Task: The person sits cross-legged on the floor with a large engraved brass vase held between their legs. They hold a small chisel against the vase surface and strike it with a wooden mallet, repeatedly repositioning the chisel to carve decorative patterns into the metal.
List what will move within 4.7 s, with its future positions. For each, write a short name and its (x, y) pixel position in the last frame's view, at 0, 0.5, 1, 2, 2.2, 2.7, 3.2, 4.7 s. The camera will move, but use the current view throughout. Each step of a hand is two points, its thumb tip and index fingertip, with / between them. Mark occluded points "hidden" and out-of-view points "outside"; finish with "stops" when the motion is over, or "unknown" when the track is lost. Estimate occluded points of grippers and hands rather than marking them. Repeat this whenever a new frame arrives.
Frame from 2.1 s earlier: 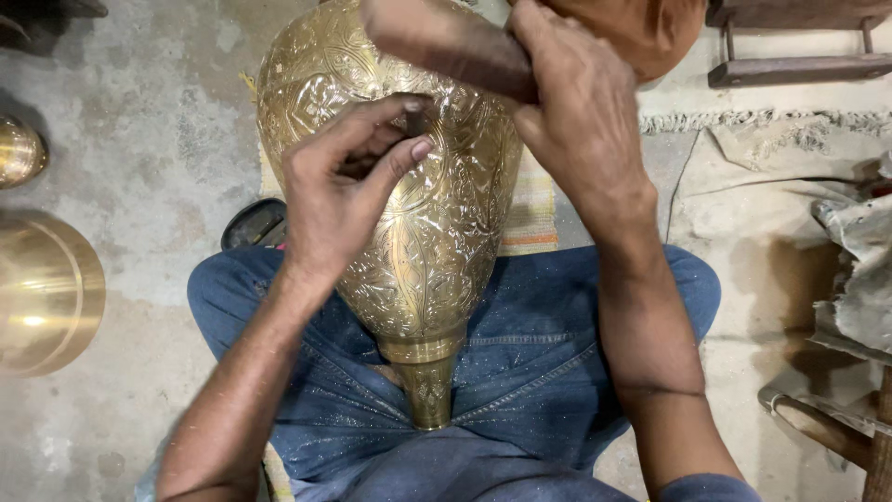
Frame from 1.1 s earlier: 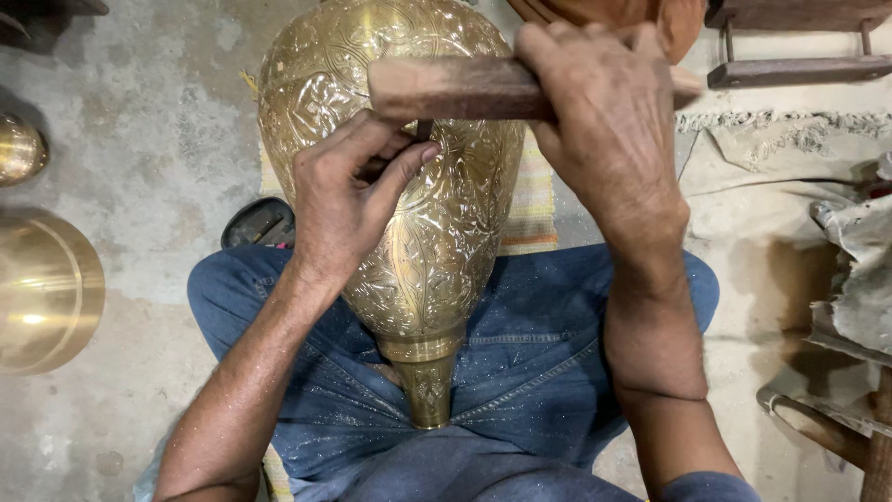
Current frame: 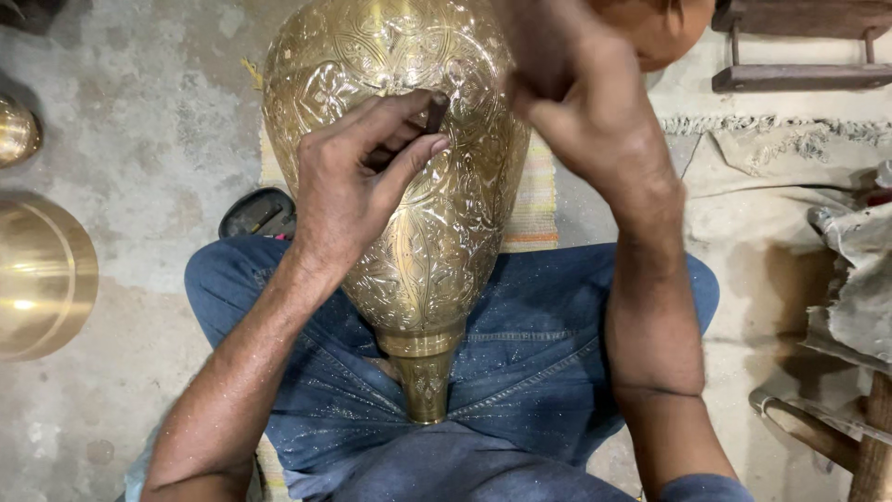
wooden mallet: (541, 45) (537, 58) (507, 89) (504, 66) (498, 77) (526, 58) (525, 60) (533, 50)
small metal chisel: (435, 114) (433, 117) (431, 130) stops
left hand: (435, 147)/(425, 108) (434, 150)/(424, 112) (436, 155)/(423, 134) (433, 160)/(427, 118) (436, 157)/(428, 124) (432, 162)/(420, 124) (435, 162)/(425, 125) (435, 170)/(425, 134)
right hand: (517, 88)/(523, 47) (521, 86)/(529, 44) (528, 91)/(533, 58) (511, 94)/(516, 17) (519, 93)/(526, 48) (504, 89)/(517, 27) (512, 93)/(524, 74) (509, 104)/(521, 52)

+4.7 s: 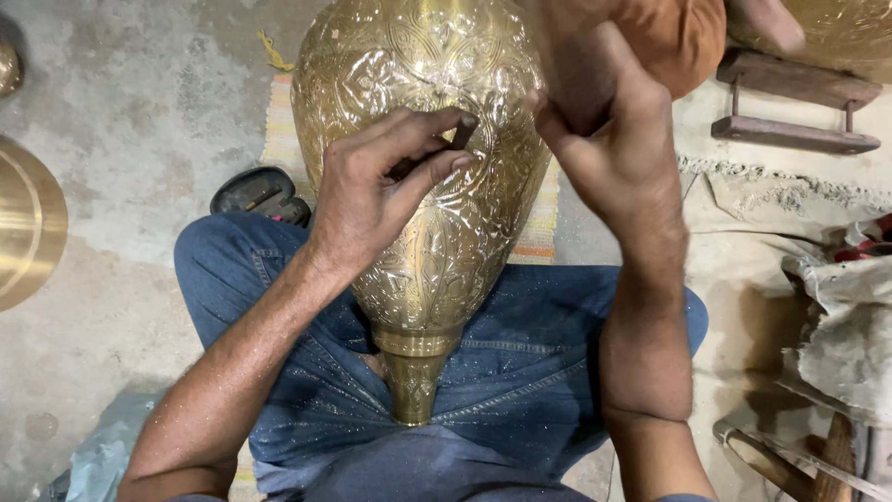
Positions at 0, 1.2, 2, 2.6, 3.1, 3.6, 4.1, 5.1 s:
wooden mallet: (574, 67) (526, 114) (550, 87) (521, 120) (517, 122) (542, 86) (592, 79) (608, 67)
small metal chisel: (463, 132) (456, 144) (456, 141) (448, 155) (447, 159) (445, 144) (446, 145) (451, 138)
left hand: (456, 170)/(451, 132) (455, 168)/(445, 153) (449, 170)/(442, 136) (447, 172)/(442, 149) (446, 182)/(442, 151) (444, 167)/(440, 137) (442, 172)/(443, 134) (442, 170)/(445, 132)
right hand: (541, 116)/(563, 67) (539, 108)/(555, 88) (523, 117)/(545, 78) (543, 114)/(556, 92) (532, 118)/(547, 95) (536, 108)/(566, 83) (545, 107)/(561, 104) (529, 103)/(548, 83)

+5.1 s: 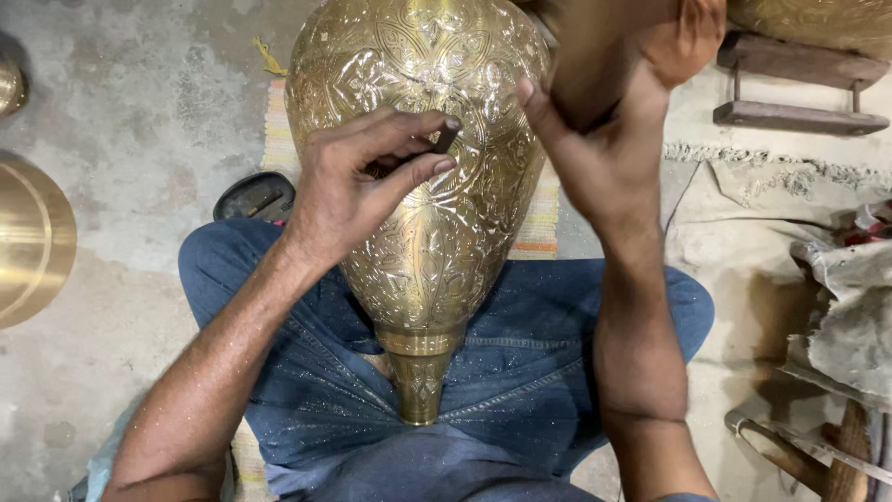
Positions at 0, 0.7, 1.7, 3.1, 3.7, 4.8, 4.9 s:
wooden mallet: (599, 59) (514, 104) (517, 99) (514, 90) (694, 54) (591, 61) (508, 110)
small metal chisel: (446, 137) (447, 140) (451, 138) (415, 115) (433, 131) (437, 127) (433, 136)
left hand: (438, 169)/(440, 131) (442, 168)/(437, 141) (440, 173)/(446, 129) (422, 142)/(414, 137) (430, 162)/(433, 118) (429, 160)/(430, 117) (431, 159)/(427, 135)
right hand: (522, 99)/(540, 77) (541, 105)/(548, 77) (524, 109)/(552, 87) (552, 105)/(562, 84) (580, 74)/(617, 43) (520, 112)/(558, 64) (525, 105)/(547, 76)

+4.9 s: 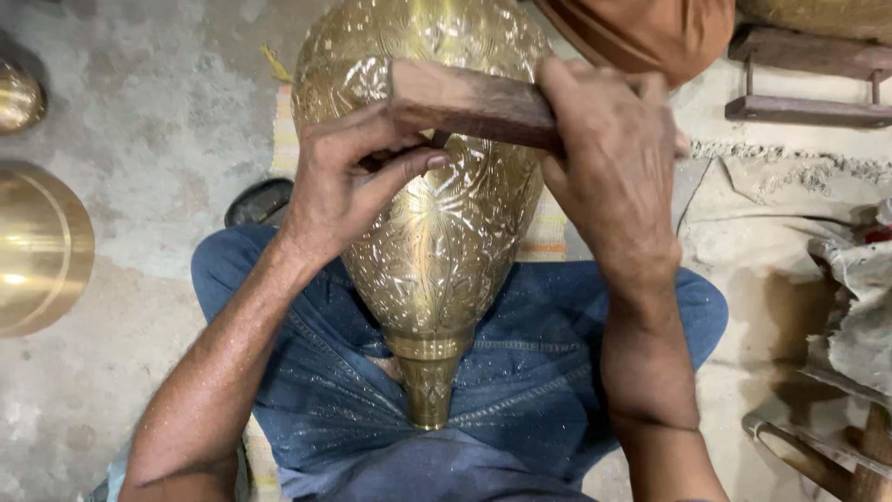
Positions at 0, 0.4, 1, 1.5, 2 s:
wooden mallet: (513, 112) (583, 65) (513, 107) (522, 90) (578, 66)
left hand: (437, 162)/(433, 138) (434, 164)/(437, 125) (440, 161)/(442, 128) (439, 166)/(445, 121) (441, 167)/(451, 121)
right hand: (531, 107)/(552, 77) (534, 106)/(552, 101) (549, 106)/(559, 85) (534, 105)/(557, 89) (534, 113)/(556, 65)

